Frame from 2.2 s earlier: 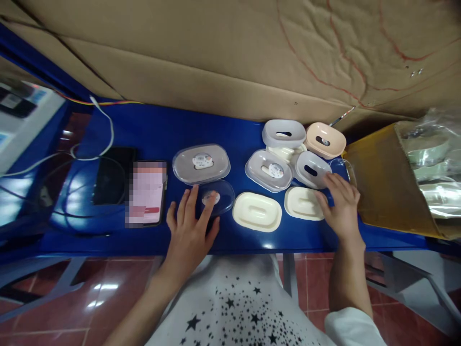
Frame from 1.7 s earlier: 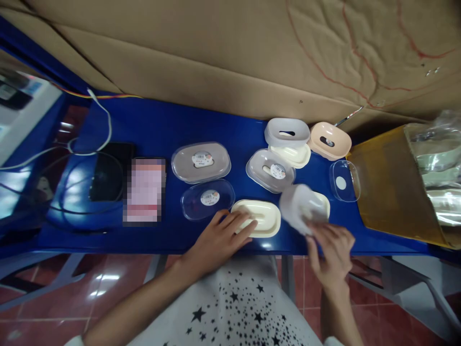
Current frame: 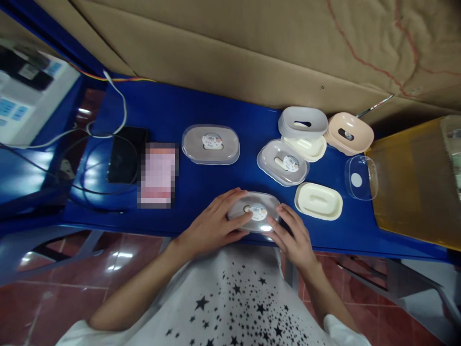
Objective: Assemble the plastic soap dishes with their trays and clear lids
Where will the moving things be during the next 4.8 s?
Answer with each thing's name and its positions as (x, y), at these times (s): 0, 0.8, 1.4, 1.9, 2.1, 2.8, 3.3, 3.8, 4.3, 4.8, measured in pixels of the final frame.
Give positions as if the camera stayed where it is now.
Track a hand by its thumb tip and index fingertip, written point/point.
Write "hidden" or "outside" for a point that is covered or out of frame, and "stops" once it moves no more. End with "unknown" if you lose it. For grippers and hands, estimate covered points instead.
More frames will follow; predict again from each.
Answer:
light grey slotted soap dish: (254, 213) (256, 201) (236, 177) (228, 160) (222, 161) stops
clear lid with sticker: (255, 211) (257, 199) (236, 176) (229, 159) (223, 159) stops
peach slotted soap dish: (349, 134) (349, 134) (349, 134) (349, 134) (349, 134) (294, 203) (264, 206) (258, 207) (265, 208) (261, 210)
cream oval tray: (318, 201) (318, 201) (319, 198) (297, 201) (300, 203) (264, 204) hidden hidden hidden hidden
clear lid with sticker: (361, 178) (361, 178) (361, 178) (361, 178) (361, 178) (361, 178) (361, 178) (358, 182) (329, 199) (267, 211)
left hand: (245, 228)/(254, 214) (250, 218)/(262, 191) (231, 196)/(238, 175) (242, 197)/(252, 183) (275, 221)/(290, 212) (251, 219)/(258, 197) (248, 220)/(258, 204) (246, 221)/(253, 204) (252, 222)/(260, 204) (252, 226)/(254, 190)
right hand: (269, 229)/(269, 218) (271, 216)/(271, 201) (295, 214)/(295, 198) (312, 207)/(308, 190) (341, 167)/(342, 148) (300, 227)/(296, 219) (280, 222)/(267, 214) (343, 192)/(356, 182) (347, 201)/(356, 188) (270, 232)/(267, 204)

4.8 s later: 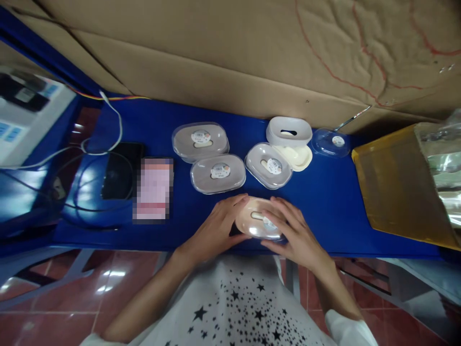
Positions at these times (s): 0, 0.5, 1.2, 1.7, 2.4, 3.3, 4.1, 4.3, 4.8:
peach slotted soap dish: (257, 218) (242, 215) (239, 220) (240, 221) (236, 221) (220, 191) stops
clear lid with sticker: (262, 220) (243, 216) (239, 221) (241, 222) (239, 220) (222, 190) stops
light grey slotted soap dish: (289, 132) (289, 132) (289, 132) (289, 132) (289, 132) (289, 132) (289, 132) (289, 132) (326, 206)
cream oval tray: (296, 157) (296, 157) (296, 157) (296, 157) (296, 157) (285, 220) (267, 222) (270, 220) (262, 224)
clear lid with sticker: (332, 143) (332, 143) (332, 143) (332, 143) (332, 143) (332, 143) (327, 192) stops
left hand: (249, 235)/(249, 199) (240, 233)/(245, 200) (235, 239)/(237, 202) (234, 242)/(237, 204) (230, 235)/(235, 204) (244, 241)/(259, 229) (250, 236)/(256, 234) (253, 233)/(259, 230) (251, 240)/(260, 222)
right hand: (267, 240)/(262, 213) (247, 233)/(240, 209) (240, 239)/(234, 213) (240, 239)/(234, 214) (240, 245)/(231, 227) (300, 240)/(293, 226) (325, 205)/(329, 190) (313, 171)/(311, 151) (325, 230)/(329, 215)

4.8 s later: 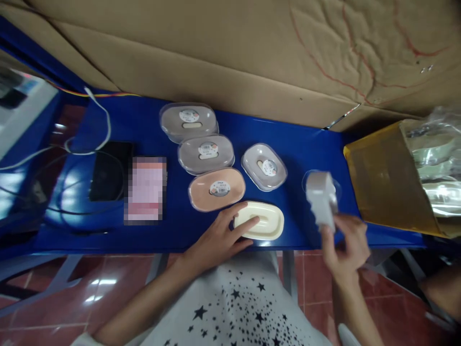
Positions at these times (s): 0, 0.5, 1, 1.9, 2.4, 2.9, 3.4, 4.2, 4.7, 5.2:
peach slotted soap dish: (217, 189) (217, 189) (217, 189) (217, 189) (217, 189) (217, 189) (217, 189) (247, 220) (254, 216) (314, 182)
clear lid with sticker: (218, 188) (218, 188) (218, 188) (218, 188) (218, 188) (218, 188) (218, 188) (250, 216) (298, 196) (298, 196)
light grey slotted soap dish: (321, 200) (258, 226) (265, 219) (261, 220) (264, 220) (264, 221) (266, 207) (270, 159) stops
clear lid with sticker: (321, 183) (321, 183) (321, 183) (322, 186) (265, 220) (266, 220) (268, 206) (272, 157) stops
left hand: (249, 237)/(257, 218) (237, 239)/(250, 223) (250, 236)/(264, 215) (248, 239)/(256, 219) (253, 236)/(256, 206) (253, 237)/(254, 201) (246, 237)/(252, 212) (244, 240)/(242, 204) (241, 240)/(246, 216) (237, 243)/(244, 230)
right hand: (321, 223)/(325, 208) (267, 247)/(256, 244) (277, 241)/(266, 233) (313, 203)/(329, 184) (270, 238)/(268, 219) (269, 239)/(262, 220) (267, 224)/(266, 203) (261, 233)/(256, 205) (257, 235)/(248, 220) (300, 197)/(307, 182)

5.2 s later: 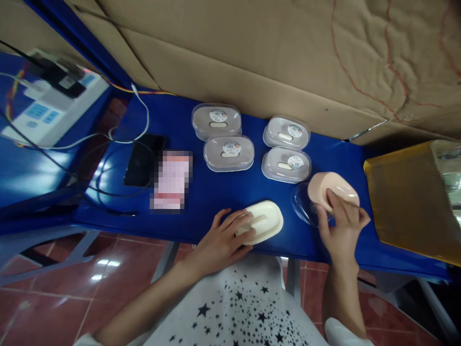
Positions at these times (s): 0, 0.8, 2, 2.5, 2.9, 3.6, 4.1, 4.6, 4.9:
light grey slotted soap dish: (229, 153) (247, 180) (260, 191) (351, 191) (377, 195) stops
cream oval tray: hidden hidden (240, 199) (251, 197) (251, 197) (251, 197) (237, 205) (313, 199) (342, 181)
clear lid with sticker: (230, 150) (248, 174) (242, 159) (242, 159) (242, 159) (242, 159) (242, 159) (243, 166) (252, 189)
peach slotted soap dish: (333, 193) (345, 193) (345, 193) hidden hidden hidden hidden hidden hidden
cream oval tray: (259, 222) (268, 202) (269, 216) (269, 216) (269, 216) (269, 215) (274, 218) stops
taupe slotted soap dish: (217, 121) (217, 121) (217, 121) (217, 121) (217, 121) (234, 131) (229, 127) (216, 125) (216, 125)
clear lid with sticker: (218, 117) (218, 117) (218, 117) (219, 118) (222, 116) (177, 108) stops
left hand: (249, 243)/(256, 231) (242, 192)/(242, 172) (245, 212)/(241, 177) (220, 138)/(219, 106) (225, 128)/(216, 109) (231, 147)/(232, 138) (224, 136)/(226, 132) (247, 191)/(252, 173) (237, 175)/(244, 158)
right hand: (315, 207)/(324, 192) (265, 214)/(261, 196) (258, 207)/(254, 194) (338, 201)/(345, 187) (293, 204)/(296, 185) (277, 213)/(274, 199) (245, 220)/(237, 207) (312, 222)/(311, 219) (334, 200)/(337, 192)

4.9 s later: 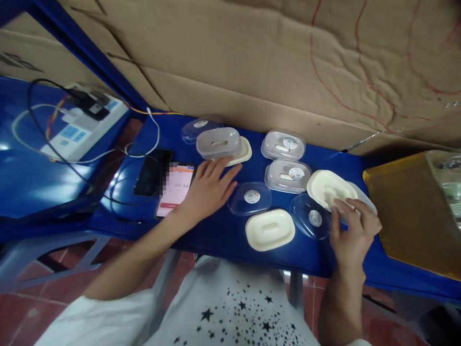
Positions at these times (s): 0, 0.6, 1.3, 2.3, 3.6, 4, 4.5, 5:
cream oval tray: (331, 191) (344, 190) (328, 176) stops
clear lid with sticker: (249, 198) (249, 198) (253, 203) (227, 200) (218, 192) (206, 206) stops
cream oval tray: (270, 230) (270, 230) (279, 230) (259, 227) (262, 221) (266, 219) hidden hidden
cream oval tray: (236, 154) (237, 154) (238, 163) (238, 163) (238, 163) (244, 163) (267, 216) (267, 218)
left hand: (235, 185)/(242, 169) (238, 181)/(235, 161) (248, 221)/(252, 198) (250, 235)/(253, 220) (221, 194)/(227, 183) (240, 176)/(242, 175) (252, 236)/(262, 235) (255, 238)/(265, 234)
right hand: (331, 211)/(334, 203) (333, 210)/(350, 191) (287, 232)/(284, 216) (293, 231)/(296, 208) (284, 232)/(278, 221) (277, 239)/(273, 225) (282, 239)/(281, 221) (285, 236)/(278, 223)

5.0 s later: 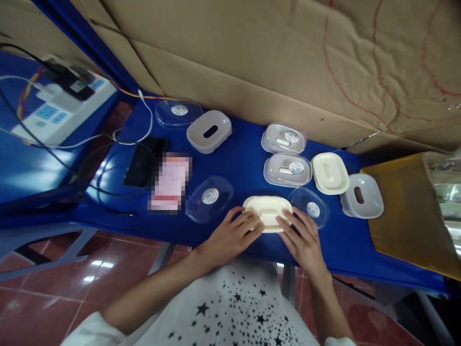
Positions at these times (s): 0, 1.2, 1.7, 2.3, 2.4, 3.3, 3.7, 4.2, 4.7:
light grey slotted soap dish: (362, 196) (362, 196) (365, 196) (267, 212) (262, 212) (260, 214) (262, 217) stops
clear lid with sticker: (210, 198) (209, 196) (207, 200) (207, 198) (208, 198) (234, 206) (261, 215) (263, 215) (263, 218)
cream oval tray: (267, 213) (245, 173) stops
left hand: (253, 232)/(263, 229) (224, 207)/(223, 185) (245, 219)/(251, 200) (239, 224)/(243, 205) (241, 227)/(244, 206) (234, 219)/(236, 196) (254, 232)/(267, 212) (257, 236)/(266, 211) (256, 241)/(264, 211)
right hand: (282, 232)/(277, 218) (319, 211)/(324, 195) (351, 212)/(358, 205) (282, 237)/(274, 226) (281, 235)/(270, 224) (282, 230)/(287, 210) (274, 235)/(276, 217) (272, 236)/(280, 217) (269, 236)/(276, 211)

